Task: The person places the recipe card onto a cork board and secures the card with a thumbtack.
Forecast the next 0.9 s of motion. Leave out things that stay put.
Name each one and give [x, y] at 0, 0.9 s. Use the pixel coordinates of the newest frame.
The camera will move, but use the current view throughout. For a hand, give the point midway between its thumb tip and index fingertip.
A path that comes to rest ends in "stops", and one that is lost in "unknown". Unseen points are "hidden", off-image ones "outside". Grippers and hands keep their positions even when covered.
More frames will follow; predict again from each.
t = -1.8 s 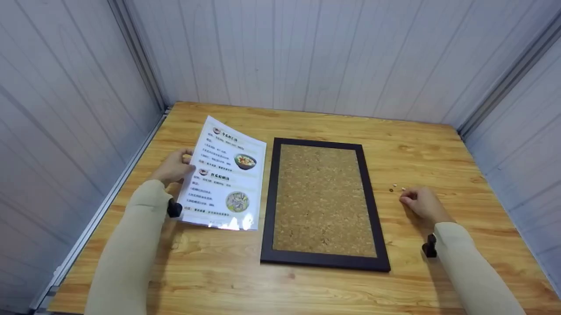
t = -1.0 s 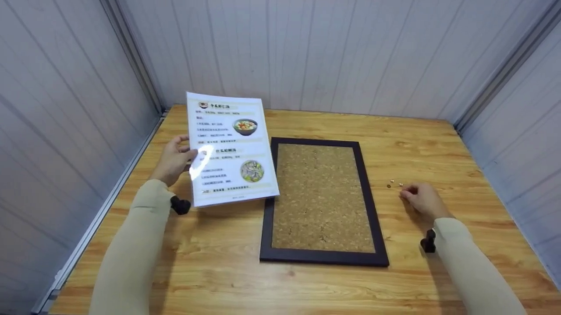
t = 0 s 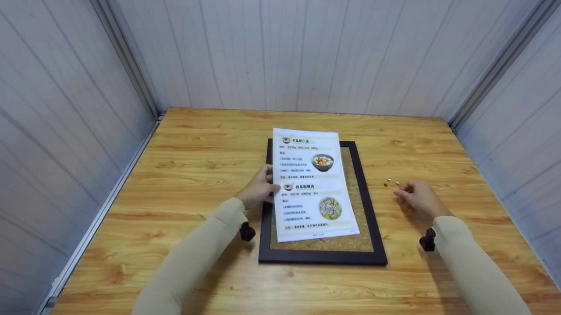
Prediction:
laminated recipe card: [311, 182] [320, 196]
left hand: [277, 176] [287, 188]

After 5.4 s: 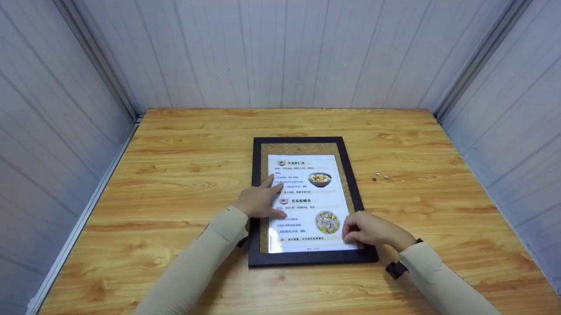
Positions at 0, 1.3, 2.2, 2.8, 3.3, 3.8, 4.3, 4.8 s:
right hand: [343, 238] [345, 236] [350, 213] [372, 177] [374, 172] [357, 160] [336, 159] [329, 158]

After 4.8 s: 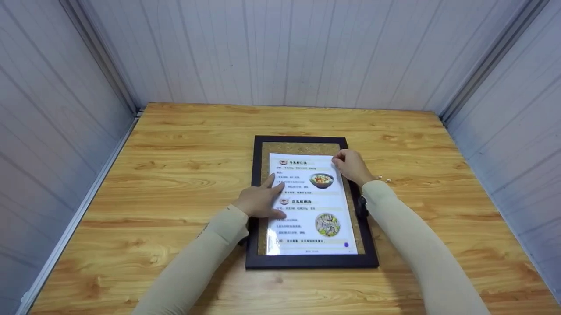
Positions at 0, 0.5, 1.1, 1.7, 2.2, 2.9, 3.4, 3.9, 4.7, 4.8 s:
white metal thumbtack: [388, 180] [388, 180] [388, 180] [388, 180] [388, 180] [388, 180] [388, 180] [388, 179] [365, 171] [360, 171]
right hand: [331, 159] [329, 160] [328, 162] [328, 163] [328, 163] [341, 162] [380, 163] [385, 178] [363, 170] [358, 171]

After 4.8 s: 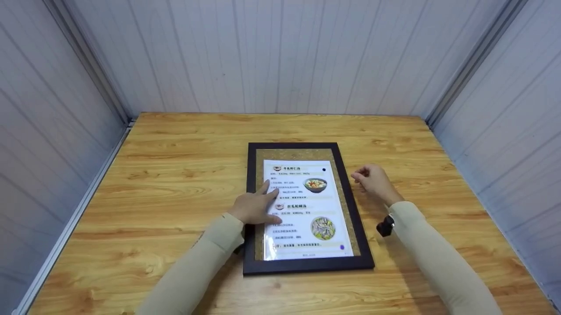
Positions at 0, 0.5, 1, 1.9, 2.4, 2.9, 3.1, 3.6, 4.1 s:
white metal thumbtack: [352, 175] [327, 185] [309, 198] hidden hidden hidden hidden hidden hidden
right hand: [350, 175] [326, 186] [309, 199] [273, 239] [267, 249] stops

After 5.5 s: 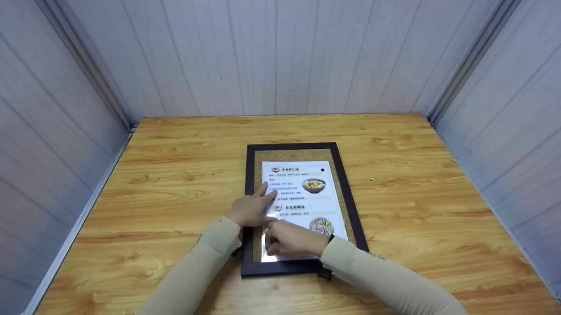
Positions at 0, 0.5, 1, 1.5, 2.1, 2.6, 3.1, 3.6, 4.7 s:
white metal thumbtack: [371, 179] [371, 179] [371, 179] [371, 179] [370, 179] [369, 180] [368, 179] [347, 162] [293, 155]
right hand: [264, 252] [264, 253] [266, 252] [283, 223] [357, 171] [367, 177] [367, 174] [344, 161] [292, 154]

